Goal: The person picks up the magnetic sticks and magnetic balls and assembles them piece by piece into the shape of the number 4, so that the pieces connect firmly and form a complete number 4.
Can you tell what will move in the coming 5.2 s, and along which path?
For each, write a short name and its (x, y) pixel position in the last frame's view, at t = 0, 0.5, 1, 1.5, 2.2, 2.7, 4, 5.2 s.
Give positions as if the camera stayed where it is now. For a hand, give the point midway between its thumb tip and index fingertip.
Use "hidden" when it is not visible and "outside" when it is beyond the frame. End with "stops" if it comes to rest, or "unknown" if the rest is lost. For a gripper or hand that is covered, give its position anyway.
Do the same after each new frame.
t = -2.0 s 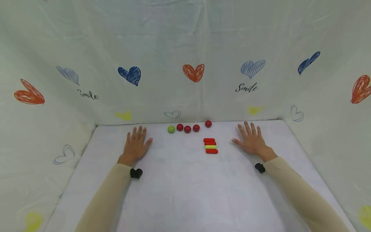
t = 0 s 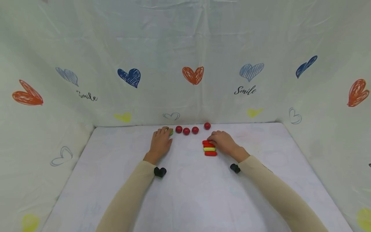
green magnetic ball: (170, 131) (173, 138) (177, 143) (180, 147) (181, 149) stops
red magnetic stick: (208, 142) (207, 142) (200, 142) (193, 146) (190, 148) stops
red magnetic ball: (207, 126) (207, 126) (207, 126) (207, 126) (207, 126) (207, 126) (203, 136) (199, 147)
left hand: (169, 135) (172, 140) (176, 144) (180, 148) (180, 151) stops
right hand: (208, 143) (208, 143) (201, 144) (193, 147) (192, 145) (202, 133) (201, 138) (196, 149)

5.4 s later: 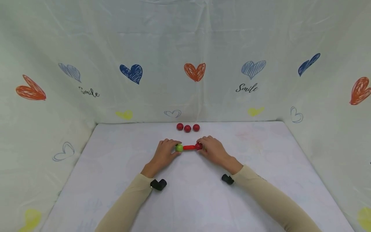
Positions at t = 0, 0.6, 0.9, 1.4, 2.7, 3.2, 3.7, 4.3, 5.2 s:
red magnetic stick: (189, 148) (183, 151) (179, 152) (177, 153) (180, 151) stops
red magnetic ball: (199, 146) (191, 156) (184, 160) (177, 162) (180, 162) stops
red magnetic stick: (210, 143) (210, 143) (210, 143) (210, 143) (210, 143) (208, 143) (197, 153) (189, 162) (191, 161)
left hand: (179, 149) (173, 148) (173, 146) (175, 146) (180, 164) stops
right hand: (196, 148) (188, 159) (184, 163) (179, 167) (210, 144) (209, 144) (196, 155) (189, 163) (197, 139)

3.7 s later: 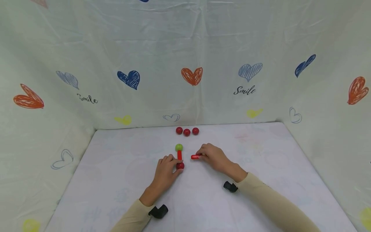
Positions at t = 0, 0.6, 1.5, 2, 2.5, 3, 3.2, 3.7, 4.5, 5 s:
red magnetic stick: (197, 157) (189, 165) stops
red magnetic ball: (195, 131) (195, 131) (195, 131) (195, 131) (195, 133) (196, 139) (197, 143) (201, 154) (201, 162) (201, 163)
right hand: (196, 158) (189, 167) (197, 142) (195, 136) (194, 136) (194, 141) (195, 145) (200, 156) (198, 166) (199, 165)

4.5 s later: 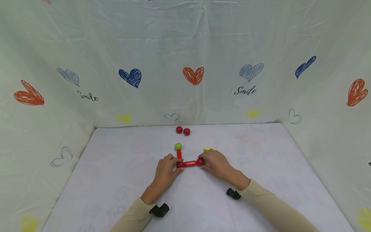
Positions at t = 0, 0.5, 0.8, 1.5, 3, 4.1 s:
yellow-green magnetic stick: (208, 149) (208, 149) (208, 149) (209, 149) (208, 148) (199, 150)
right hand: (198, 165) (199, 165) (205, 157) (212, 149) (207, 150) (198, 150)

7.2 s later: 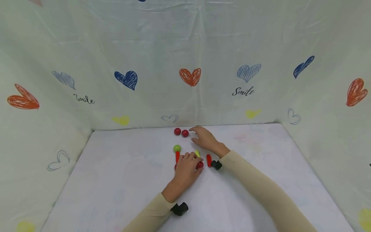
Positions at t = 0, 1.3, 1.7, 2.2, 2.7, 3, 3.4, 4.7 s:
red magnetic ball: (185, 133) (193, 139) (197, 144) stops
red magnetic stick: (209, 160) (209, 160) (209, 160) (209, 160) (209, 160) (209, 160) (209, 163) (212, 170)
right hand: (189, 136) (190, 141) (193, 145) (193, 147) (195, 147) (200, 148) (207, 156) (208, 168)

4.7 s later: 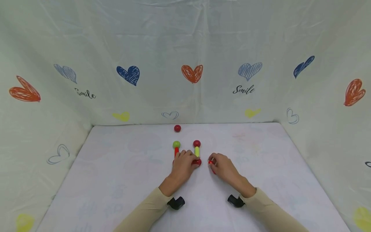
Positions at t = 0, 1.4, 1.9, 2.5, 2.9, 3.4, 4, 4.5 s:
red magnetic stick: (212, 167) (200, 173) stops
right hand: (208, 165) (199, 172) (198, 171) (200, 164) (198, 147) (185, 133) (177, 128) (175, 129)

